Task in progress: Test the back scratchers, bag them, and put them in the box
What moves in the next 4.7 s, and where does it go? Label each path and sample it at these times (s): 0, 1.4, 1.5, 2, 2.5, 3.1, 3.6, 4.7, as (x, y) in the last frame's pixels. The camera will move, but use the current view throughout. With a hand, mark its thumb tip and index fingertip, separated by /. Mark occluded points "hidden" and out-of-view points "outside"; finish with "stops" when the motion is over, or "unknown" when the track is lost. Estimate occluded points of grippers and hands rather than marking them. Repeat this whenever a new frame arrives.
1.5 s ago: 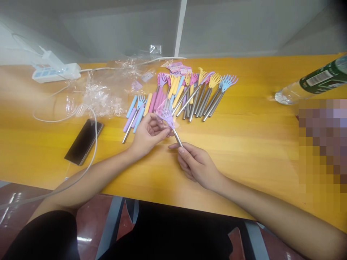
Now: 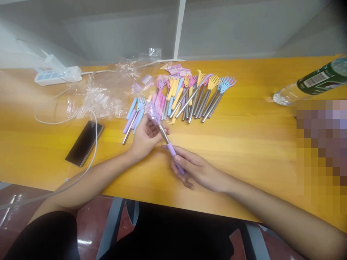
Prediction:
purple back scratcher: (167, 141) (173, 129) (174, 126) (174, 122) (173, 121) (172, 123) (173, 124) (201, 117)
clear plastic bag: (155, 112) (172, 122) (173, 122) (173, 120) (172, 119) (172, 120) (172, 122) (200, 115)
left hand: (170, 133)/(157, 125) (173, 146)/(167, 137) (173, 146)/(168, 137) (175, 153)/(170, 142) (176, 161)/(174, 151) (175, 164)/(172, 153) (175, 165)/(168, 154) (178, 162)/(185, 157)
right hand: (174, 158)/(162, 150) (172, 166)/(170, 162) (173, 160)/(173, 162) (180, 151)/(183, 154) (179, 149)/(182, 147) (179, 155)/(189, 149) (186, 153)/(178, 133) (190, 138)/(199, 125)

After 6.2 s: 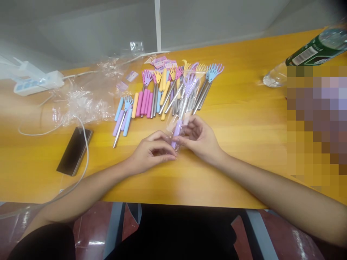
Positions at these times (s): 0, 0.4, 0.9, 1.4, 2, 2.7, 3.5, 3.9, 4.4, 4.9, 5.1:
purple back scratcher: (182, 116) (181, 115) (180, 116) (170, 108) (170, 106) (180, 118) (188, 112) (185, 116) (185, 118) (181, 155) (174, 159)
clear plastic bag: (182, 112) (181, 112) (181, 111) (170, 102) (170, 99) (179, 115) (188, 109) (186, 111) (185, 113) (181, 149) (174, 156)
left hand: (177, 160)/(176, 156) (176, 158)/(176, 153) (175, 155)/(173, 153) (170, 150)/(168, 146) (172, 152)/(171, 147) (175, 162)/(170, 149) (171, 148)/(166, 138) (172, 149)/(164, 150) (173, 154)/(165, 156) (172, 162)/(169, 158) (173, 163)/(173, 151)
right hand: (173, 142)/(184, 128) (172, 143)/(183, 129) (173, 143)/(181, 130) (170, 149)/(175, 152) (172, 150)/(180, 154) (174, 139)/(173, 139) (175, 134)/(176, 134) (173, 138)/(175, 138) (178, 135)/(175, 134) (176, 142)/(171, 138) (170, 154)/(166, 143)

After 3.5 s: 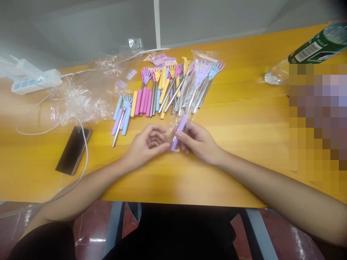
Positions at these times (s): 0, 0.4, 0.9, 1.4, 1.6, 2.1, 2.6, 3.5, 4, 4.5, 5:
purple back scratcher: (188, 110) (185, 114) (185, 116) (180, 154) (174, 159) (167, 160) (157, 169) (156, 186) (158, 182) stops
clear plastic bag: (188, 107) (185, 109) (185, 111) (180, 148) (173, 156) (166, 157) (156, 166) (155, 180) (154, 178) stops
left hand: (170, 147)/(165, 137) (171, 148)/(163, 149) (172, 153)/(164, 155) (171, 161)/(169, 157) (173, 162)/(172, 151) (166, 170)/(165, 161) (170, 157)/(171, 144) (166, 143)/(171, 125) (161, 140)/(168, 126) (159, 139)/(165, 122) (161, 136)/(164, 123)
right hand: (174, 133)/(175, 132) (172, 137)/(174, 137) (177, 134)/(175, 132) (175, 141)/(170, 137) (168, 153)/(165, 142) (187, 116)/(187, 114) (180, 122)/(181, 125) (174, 127)/(176, 137) (179, 122)/(179, 122) (176, 50)/(185, 50) (166, 64)/(178, 61)

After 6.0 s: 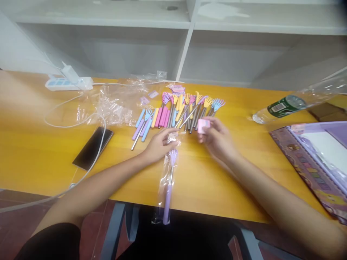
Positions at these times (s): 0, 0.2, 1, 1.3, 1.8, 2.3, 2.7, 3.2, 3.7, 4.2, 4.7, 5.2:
pink label card: (203, 126) (198, 135) (192, 132) (188, 134) (185, 137) (185, 140) (184, 140) (183, 142) (181, 144) (181, 144) (182, 145) (183, 142)
left hand: (177, 144)/(180, 131) (177, 144)/(180, 132) (179, 142)/(182, 138) (179, 141)/(182, 139) (177, 137)/(182, 136) (177, 137)/(184, 137) (177, 138)/(184, 136) (177, 138)/(185, 135) (176, 138)/(184, 135) (177, 138)/(185, 134) (181, 144)/(185, 133) (181, 145)/(181, 138)
right hand: (201, 127)/(203, 119) (197, 132)/(201, 130) (196, 135)/(199, 134) (193, 137)/(197, 137) (192, 139)/(192, 138) (192, 139)/(191, 138) (192, 139)/(190, 139) (191, 140)/(189, 140) (189, 143)/(187, 143) (191, 144)/(186, 143) (188, 144)/(189, 136) (190, 140)/(189, 138)

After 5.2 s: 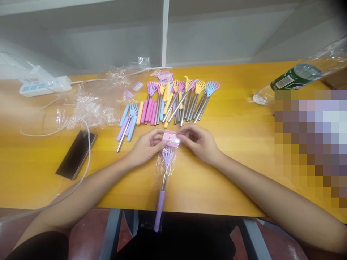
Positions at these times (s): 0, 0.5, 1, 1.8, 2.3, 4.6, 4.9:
purple back scratcher: (163, 186) (163, 186) (164, 191) (171, 189) (177, 172) hidden outside
clear plastic bag: (162, 182) (161, 182) (163, 186) (169, 185) (175, 168) hidden outside
pink label card: (171, 139) (170, 141) (174, 144) (171, 141) (183, 126) hidden hidden
left hand: (169, 143)/(169, 134) (169, 141)/(171, 136) (171, 143)/(170, 138) (167, 143)/(167, 133) (175, 161)/(174, 155) (174, 159)/(174, 167) (174, 159)/(174, 167)
right hand: (178, 136)/(177, 134) (180, 137)/(173, 138) (172, 144)/(172, 134) (177, 143)/(174, 131) (187, 128)/(187, 124) unknown

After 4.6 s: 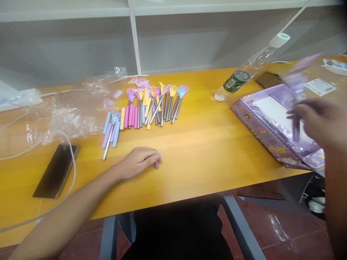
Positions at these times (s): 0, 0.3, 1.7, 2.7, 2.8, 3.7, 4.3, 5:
purple back scratcher: hidden (283, 135) hidden (270, 126) (270, 126) (270, 126) (270, 126) hidden
clear plastic bag: hidden (280, 133) hidden (268, 124) (268, 124) (268, 124) (268, 124) hidden
blue back scratcher without grip: (178, 103) (178, 103) (178, 103) (178, 103) (178, 103) (178, 103) (185, 108) (190, 108)
left hand: (158, 157)/(160, 165) (159, 157)/(160, 165) (159, 158)/(160, 165) (149, 151)/(154, 150) (149, 152)/(156, 147) stops

